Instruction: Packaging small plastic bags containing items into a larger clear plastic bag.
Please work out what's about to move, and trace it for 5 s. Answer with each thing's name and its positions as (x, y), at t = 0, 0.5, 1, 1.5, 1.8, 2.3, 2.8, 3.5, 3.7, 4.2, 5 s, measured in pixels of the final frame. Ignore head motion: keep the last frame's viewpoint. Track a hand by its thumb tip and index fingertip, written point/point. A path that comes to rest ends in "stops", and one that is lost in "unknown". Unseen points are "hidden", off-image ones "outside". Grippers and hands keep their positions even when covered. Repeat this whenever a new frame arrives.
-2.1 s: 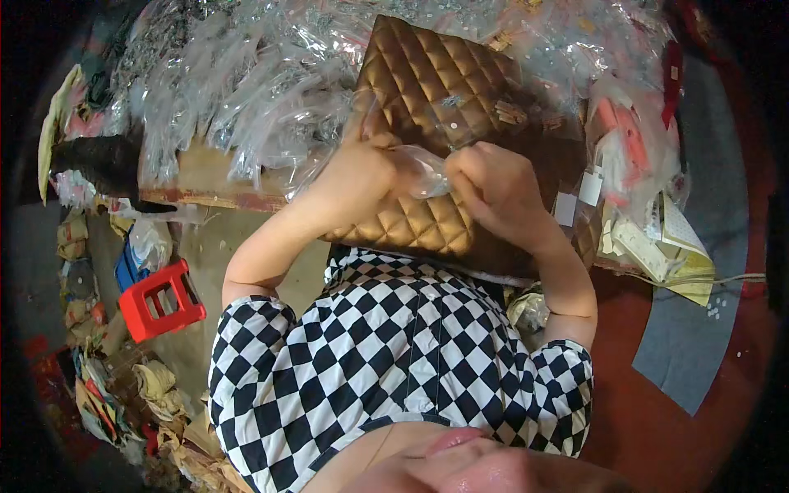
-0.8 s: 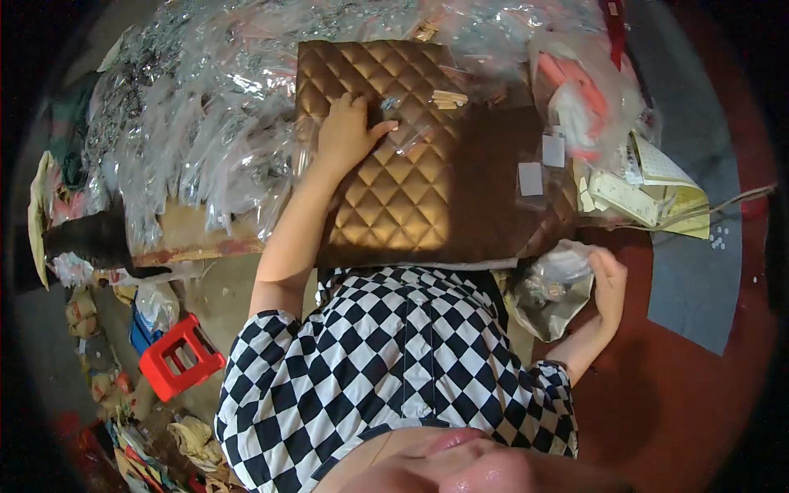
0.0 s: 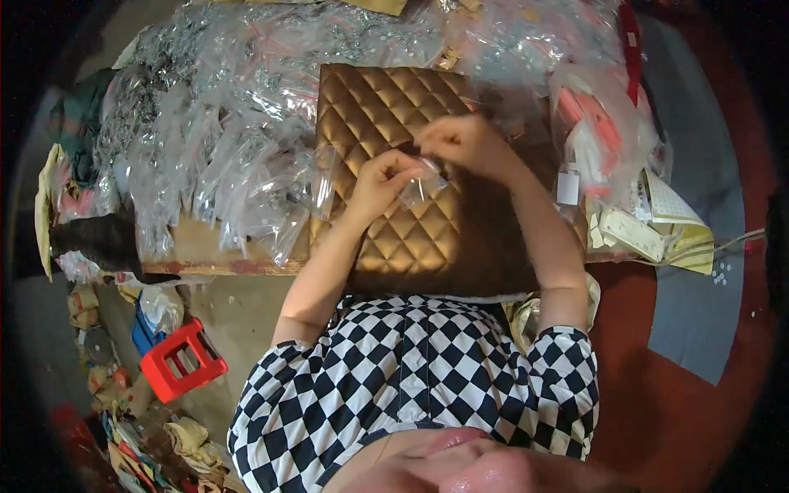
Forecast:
larger clear zip bag of hardware: hidden hidden hidden hidden hidden hidden (313, 140) (396, 183) (396, 187) (405, 204) (407, 207)
small bag of screws: (422, 184) (418, 178) (414, 163) (446, 202) (431, 206) (418, 203) (482, 178) (494, 158) (480, 124) hidden hidden
small bag of wooden dowels: (428, 150) (416, 164) (416, 152) (446, 195) (426, 190) (459, 175) (482, 165) (496, 147) hidden hidden hidden
small bag with white card: hidden hidden (547, 222) (499, 187) (434, 184) (424, 201) (477, 177) (488, 156) (473, 121) hidden hidden
left hand: (416, 177)/(417, 170) (422, 173)/(424, 142) (403, 155)/(408, 144) (439, 190)/(443, 175) (421, 186)/(420, 168) (406, 218)/(409, 188) (295, 162)/(310, 127) (362, 166)/(358, 157) (370, 165)/(370, 156) (392, 216)/(399, 209) (401, 224)/(395, 203)
right hand: (428, 150)/(424, 143) (436, 36)/(452, 31) (549, 209)/(542, 189) (509, 187)/(511, 177) (443, 194)/(435, 170) (442, 223)/(437, 189) (488, 180)/(482, 170) (498, 160)/(499, 142) (490, 130)/(495, 105) (410, 199)/(406, 188) (444, 209)/(441, 205)

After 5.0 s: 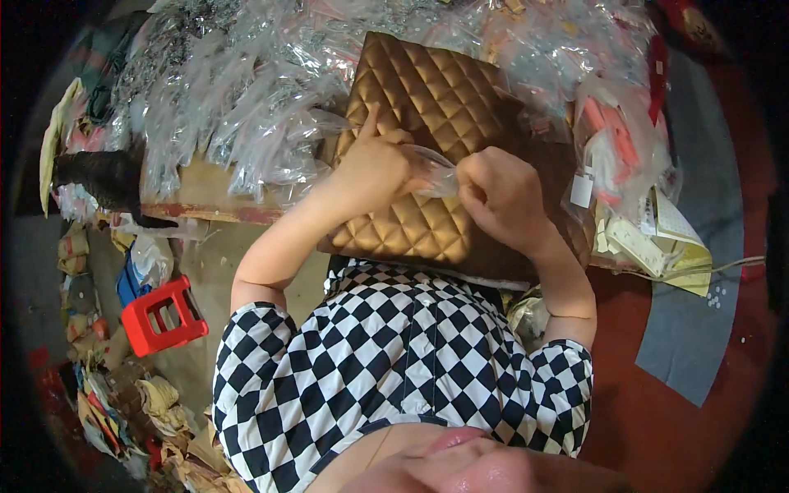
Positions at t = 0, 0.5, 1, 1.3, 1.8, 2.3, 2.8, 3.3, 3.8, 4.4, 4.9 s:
larger clear zip bag of hardware: (432, 174) (448, 175) (439, 164) (472, 191) (559, 308) hidden hidden hidden hidden hidden hidden
small bag with white card: (582, 190) (582, 190) (582, 190) (582, 190) (582, 190) (582, 190) (582, 190) (559, 189) (557, 185) (463, 160) (484, 162)
small bag of screws: hidden hidden hidden hidden hidden (463, 78) (499, 150) (463, 156) (450, 141) (456, 174) (428, 172)
small bag of wooden dowels: (540, 124) (540, 124) (540, 124) (540, 124) (540, 124) (527, 123) (515, 182) (543, 219) (546, 196) (454, 155) (478, 153)
left hand: (422, 189)/(418, 169) (458, 166)/(457, 147) (410, 132)/(411, 129) (458, 158)/(458, 144) (445, 36)/(452, 15) (449, 60)/(448, 63) (482, 145)/(478, 140) (445, 152)/(452, 139) (441, 126)/(442, 128) (452, 166)/(459, 145) (424, 163)/(443, 145)
right hand: (470, 177)/(469, 171) (480, 163)/(486, 154) (476, 158)/(486, 145) (508, 210)/(503, 189) (589, 286)/(587, 280) (534, 140)/(528, 125) (518, 162)/(511, 147) (548, 220)/(552, 197) (552, 196)/(561, 177) (470, 169)/(468, 137) (449, 196)/(439, 163)

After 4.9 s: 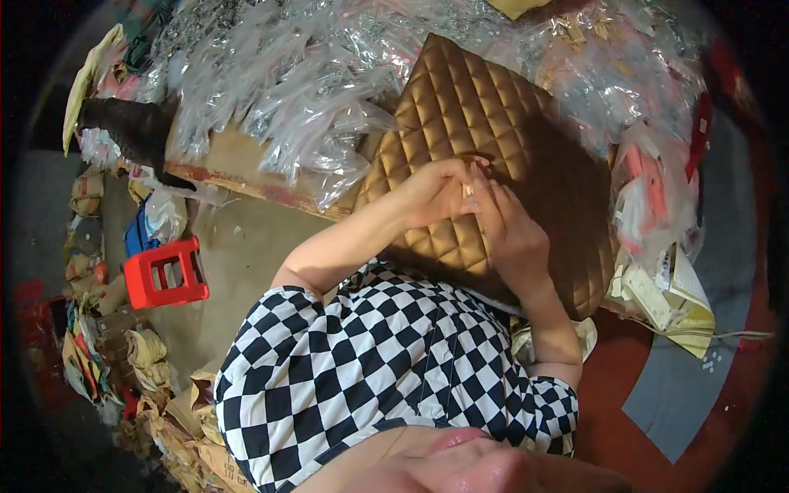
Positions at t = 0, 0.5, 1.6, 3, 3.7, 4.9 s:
larger clear zip bag of hardware: hidden (367, 119) (467, 171) (481, 187) (589, 336) hidden
small bag with white card: (523, 189) (540, 194) hidden hidden hidden hidden
small bag of screws: (470, 189) (539, 199) hidden hidden hidden hidden
small bag of wooden dowels: (524, 182) (545, 185) hidden hidden hidden hidden
left hand: (467, 179)/(488, 164) (347, 136)/(367, 110) (454, 201)/(477, 201) (466, 172)/(470, 162) (460, 180)/(472, 162) (458, 166)/(460, 150)
right hand: (485, 217)/(483, 183) (551, 201)/(550, 189) (470, 194)/(472, 180) (516, 202)/(526, 193) (601, 348)/(599, 340) (496, 116)/(494, 112)

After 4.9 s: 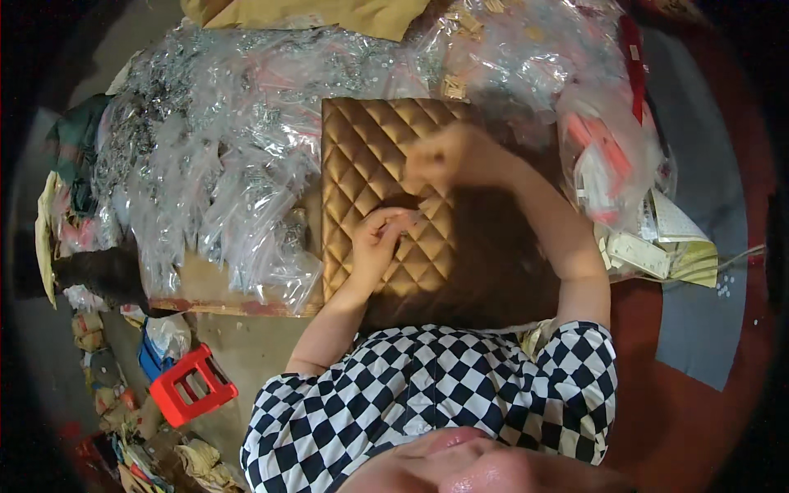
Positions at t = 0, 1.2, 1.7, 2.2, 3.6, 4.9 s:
small bag of screws: (412, 223) (458, 204) (465, 205) (448, 216) (495, 182) hidden
small bag of wooden dowels: (417, 182) (392, 211) (448, 233) (441, 240) (492, 193) (461, 210)
small bag with white card: hidden hidden (564, 207) (532, 189) (500, 178) hidden
left hand: (405, 221)/(402, 204) (377, 200)/(385, 190) (458, 208)/(455, 200) (440, 218)/(436, 209) (358, 196)/(351, 187) (425, 236)/(437, 230)
right hand: (420, 160)/(417, 156) (561, 199)/(574, 182) (561, 225)/(568, 204) (537, 213)/(535, 209) (504, 194)/(502, 181) (479, 189)/(474, 176)

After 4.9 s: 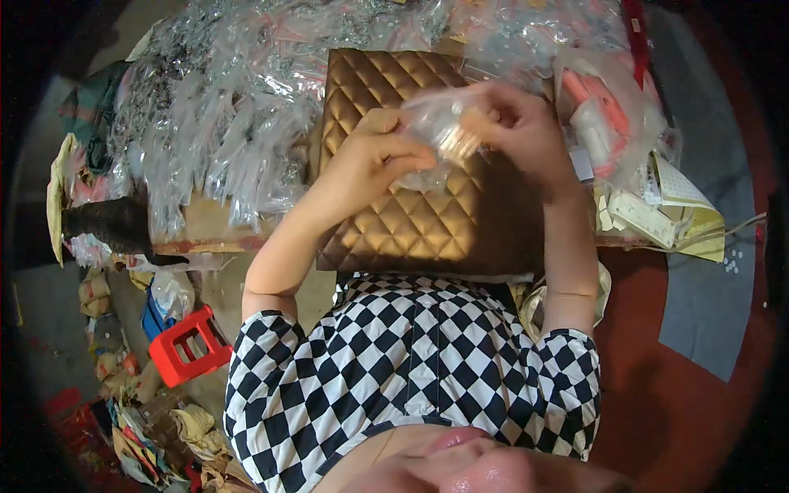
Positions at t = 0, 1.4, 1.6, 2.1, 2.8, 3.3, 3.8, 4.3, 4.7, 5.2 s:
gold quilted mat: (444, 163) (444, 163) (444, 163) (444, 163) (444, 163) (444, 163) (444, 163) (461, 209) (457, 208) (443, 203)
larger clear zip bag of hardware: (429, 145) (429, 169) (441, 179) (416, 178) hidden hidden hidden hidden hidden hidden
left hand: (421, 167)/(433, 160) (438, 182)/(431, 151) (438, 182)/(434, 162) (399, 161)/(409, 153) (412, 187)/(415, 168) (440, 186)/(443, 175) (446, 190)/(451, 179) (410, 166)/(409, 138) (431, 184)/(441, 157) (426, 168)/(434, 141)
right hand: (477, 120)/(473, 109) (463, 168)/(468, 160) (459, 169)/(465, 162) (432, 194)/(427, 162) (574, 201)/(574, 188) (399, 41)/(421, 6) (379, 41)/(396, 18) (465, 133)/(441, 117) (387, 128)/(327, 105) (368, 77)/(337, 73)

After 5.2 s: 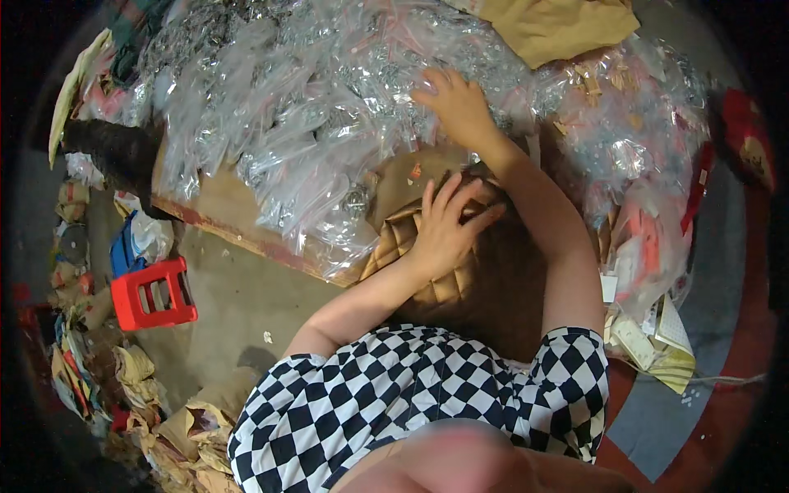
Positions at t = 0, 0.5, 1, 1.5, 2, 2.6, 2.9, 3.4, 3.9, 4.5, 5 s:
gold quilted mat: (483, 261) (497, 234) (497, 249) stops
small bag of screws: hidden hidden hidden hidden (499, 176) (493, 198) (495, 199) (494, 197) (505, 200) (473, 196) (481, 192)
small bag of wooden dowels: hidden hidden hidden hidden hidden hidden hidden (531, 110) (517, 203) (472, 201) (485, 215)
small bag with white card: (608, 288) (608, 288) (608, 288) (608, 288) hidden hidden hidden hidden hidden (600, 275) (582, 268)
left hand: (472, 222)/(489, 202) (479, 197)/(469, 155) (470, 177)/(452, 131) (452, 183)/(449, 156) (482, 185)/(489, 171) (481, 194)/(484, 187) (488, 197)/(490, 192) (483, 197)/(491, 190) (495, 198)/(499, 193) (462, 192)/(465, 188) (479, 182)/(483, 179)
right hand: (440, 109)/(415, 93) (455, 63)/(442, 44) (498, 62)/(477, 39) (504, 190)/(490, 154) (549, 141)/(558, 122) (578, 80)/(583, 64) (567, 70)/(563, 56) (545, 93)/(543, 82) (551, 178)/(547, 156) (597, 245)/(598, 227) (572, 250)/(580, 238)

